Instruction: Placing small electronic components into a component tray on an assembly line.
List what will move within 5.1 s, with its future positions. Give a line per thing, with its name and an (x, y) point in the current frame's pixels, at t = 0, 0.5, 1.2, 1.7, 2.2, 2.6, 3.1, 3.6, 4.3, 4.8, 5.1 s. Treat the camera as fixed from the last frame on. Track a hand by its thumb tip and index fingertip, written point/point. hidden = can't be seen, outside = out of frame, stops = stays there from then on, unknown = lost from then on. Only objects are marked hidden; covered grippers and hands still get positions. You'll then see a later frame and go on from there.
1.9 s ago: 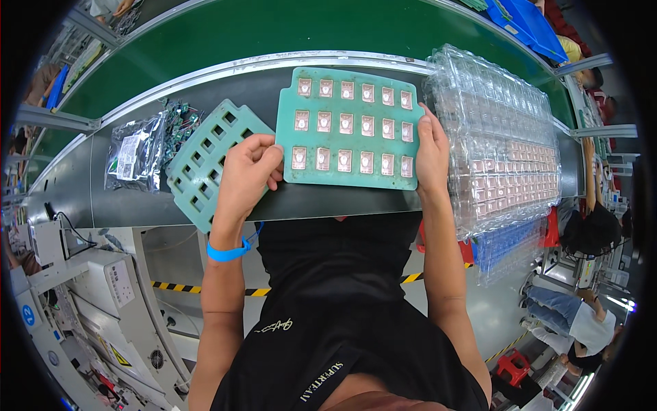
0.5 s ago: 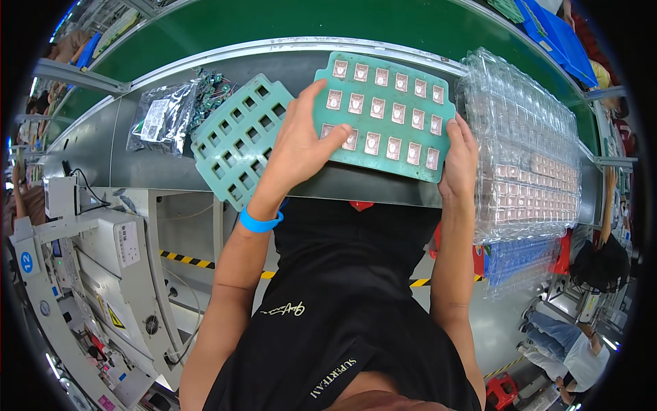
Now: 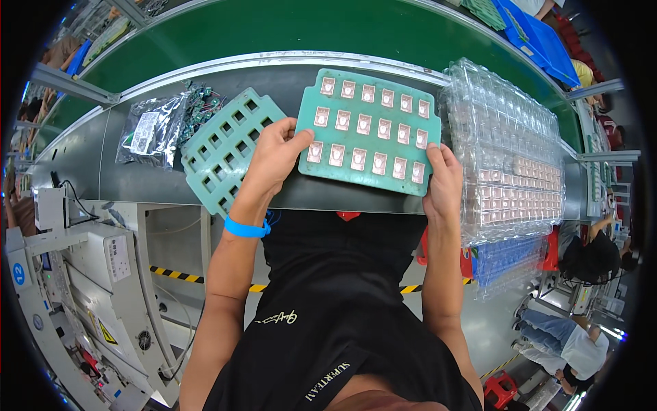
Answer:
green-topped tray filled with pink parts: (369, 132) (317, 65) (260, 16) (254, 16) (238, 16) stops
pink square component housing: hidden hidden hidden hidden hidden hidden (416, 205) (397, 189) (385, 189) (368, 179) (365, 179)
left hand: (312, 130)/(315, 129) (223, 101)/(244, 88) (262, 176)/(264, 161) (263, 173)/(264, 159) (360, 177)/(365, 168) (388, 186)/(392, 179) (408, 182)/(426, 182) (389, 187)/(401, 171) (384, 197)/(388, 177) (371, 189)/(372, 164) (368, 192)/(367, 166)
right hand: (433, 143)/(421, 141) (413, 70)/(397, 65) (296, 6)/(296, 6) outside/(295, 3) (507, 120)/(506, 118) (489, 170)/(486, 167) (432, 208)/(431, 199) (418, 194)/(421, 186) (393, 200)/(396, 190) (377, 185)/(378, 177) (376, 186)/(376, 177)

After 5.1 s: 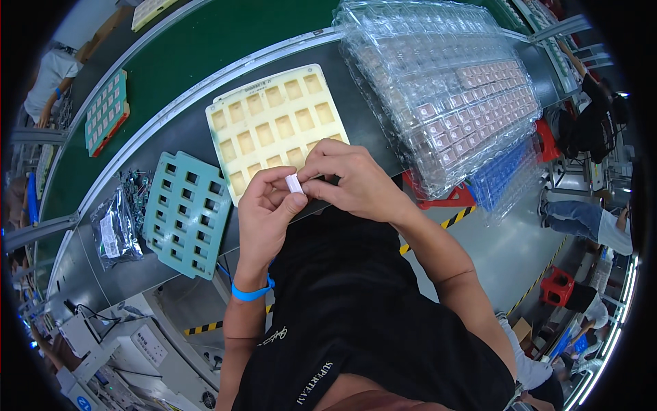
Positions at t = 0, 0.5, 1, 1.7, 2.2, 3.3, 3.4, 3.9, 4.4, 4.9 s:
pink square component housing: (294, 184) (294, 178) (295, 179) (298, 183) (296, 185) (295, 181) (295, 183) (274, 187) (296, 180) (292, 186)
small white button insert: hidden (332, 149) (329, 161) (314, 174) (299, 180) hidden hidden (292, 174) (312, 170) hidden
left hand: (303, 195)/(291, 168) (301, 188)/(289, 163) (294, 188)/(288, 162) (297, 193)/(291, 165) (303, 198)/(295, 167) (302, 195)/(290, 161) (302, 195)/(290, 162) (282, 199)/(268, 170) (292, 191)/(290, 160) (295, 196)/(294, 164)
right hand: (307, 186)/(302, 177) (333, 147)/(336, 149) (329, 163)/(322, 155) (320, 178)/(319, 167) (309, 188)/(308, 181) (302, 181)/(301, 175) (303, 182)/(301, 175) (293, 178)/(292, 173) (315, 176)/(313, 167) (303, 184)/(302, 179)

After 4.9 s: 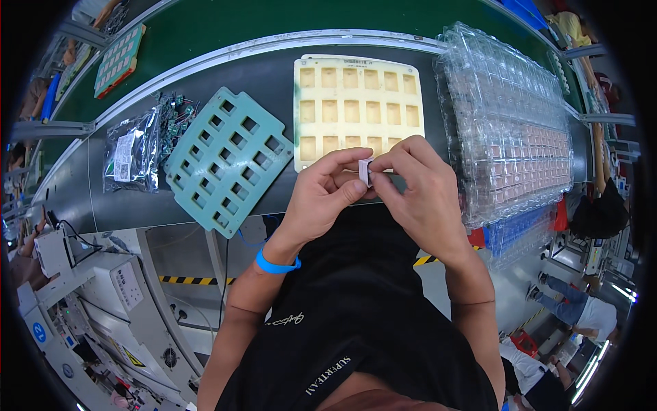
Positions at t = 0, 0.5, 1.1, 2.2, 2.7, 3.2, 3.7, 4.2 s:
pink square component housing: (364, 172) (361, 171) (359, 170) (356, 171) (351, 172) (318, 81) (312, 76) (312, 76)
left hand: (364, 182)/(369, 151) (362, 181)/(365, 151) (350, 179)/(358, 144) (348, 178)/(357, 144) (349, 177)/(353, 145) (297, 149)/(296, 123) (286, 148)/(293, 126) (307, 124)/(321, 91)
right hand: (380, 174)/(381, 169) (375, 175)/(377, 172) (382, 206)/(368, 169) (397, 194)/(373, 168) (370, 194)/(359, 167) (328, 92)/(325, 70) (320, 82)/(317, 64) (312, 88)/(308, 57)

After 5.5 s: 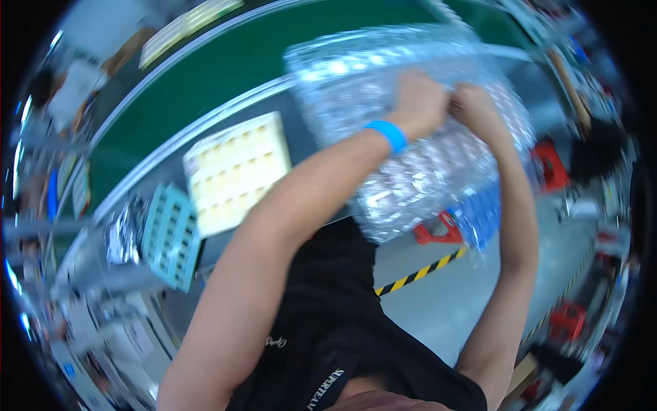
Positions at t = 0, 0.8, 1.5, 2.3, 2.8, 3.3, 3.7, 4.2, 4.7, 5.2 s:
pink square component housing: hidden hidden (225, 148) (217, 155) (223, 153) (217, 155) (212, 157) (206, 159) stops
pink square component housing: hidden (437, 89) (231, 150) (225, 150) (226, 153) (224, 153) stops
pink square component housing: hidden hidden hidden hidden hidden hidden hidden hidden (433, 110) (456, 116)
left hand: (435, 108)/(430, 104) (328, 84)/(323, 81) (198, 201)/(198, 196) (207, 188)/(201, 174) (223, 163)/(217, 147) (219, 159)/(216, 145) (245, 177)/(252, 138) (418, 100)/(419, 95) (423, 104)/(420, 101) (430, 105)/(424, 102)
right hand: (453, 106)/(454, 106) (439, 88)/(437, 83) (238, 143)/(233, 144) (230, 148)/(219, 138) (235, 155)/(224, 145) (239, 156)/(221, 138) (412, 125)/(409, 106) (441, 112)/(440, 105) (432, 113)/(441, 103) (457, 120)/(465, 104)

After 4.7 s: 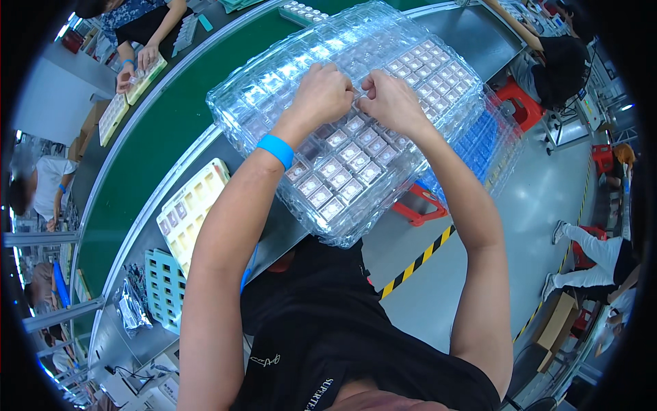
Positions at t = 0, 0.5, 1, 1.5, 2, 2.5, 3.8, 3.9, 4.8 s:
pink square component housing: hidden hidden (214, 180) (177, 210) (184, 205) (190, 200) hidden hidden hidden
pink square component housing: (360, 97) (376, 94) (287, 222) (216, 210) (205, 199) (200, 189) stops
pink square component housing: hidden hidden hidden hidden hidden hidden (390, 76) (392, 69) (166, 254)
left hand: (349, 94)/(347, 93) (356, 93)/(351, 93) (232, 175)/(224, 163) (187, 208)/(186, 197) (210, 198)/(198, 187) (204, 198)/(197, 190) (200, 221)/(194, 201) (194, 226)/(187, 209) (187, 265)/(183, 259)
right hand: (361, 100)/(368, 86) (382, 98)/(382, 79) (317, 223)/(302, 215) (239, 207)/(220, 200) (218, 195)/(203, 189) (214, 191)/(210, 187) (397, 74)/(391, 70) (398, 71)/(394, 70) (188, 235)/(185, 235)

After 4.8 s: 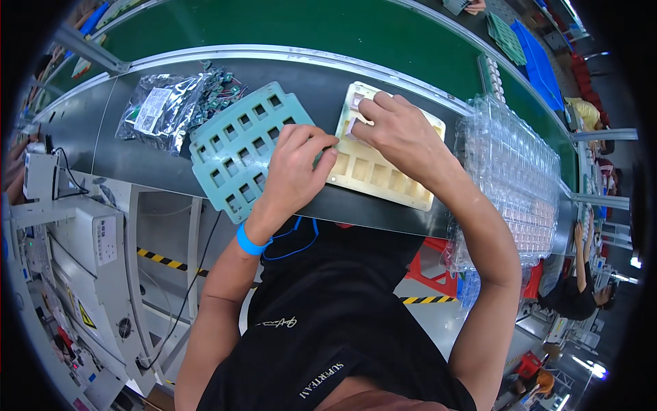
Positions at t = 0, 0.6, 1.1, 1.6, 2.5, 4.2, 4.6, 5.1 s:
left hand: (329, 151)/(332, 143) (345, 138)/(352, 120) (329, 135)/(335, 115) (325, 133)/(335, 106) (331, 140)/(337, 128) (360, 151)/(368, 140) (351, 150)/(360, 141) (355, 150)/(363, 142)
right hand: (371, 136)/(366, 131) (366, 142)/(365, 126) (349, 135)/(345, 116) (446, 131)/(447, 117) (544, 205)/(544, 205) (516, 164)/(517, 167) (534, 207)/(537, 207) (542, 202)/(545, 201)

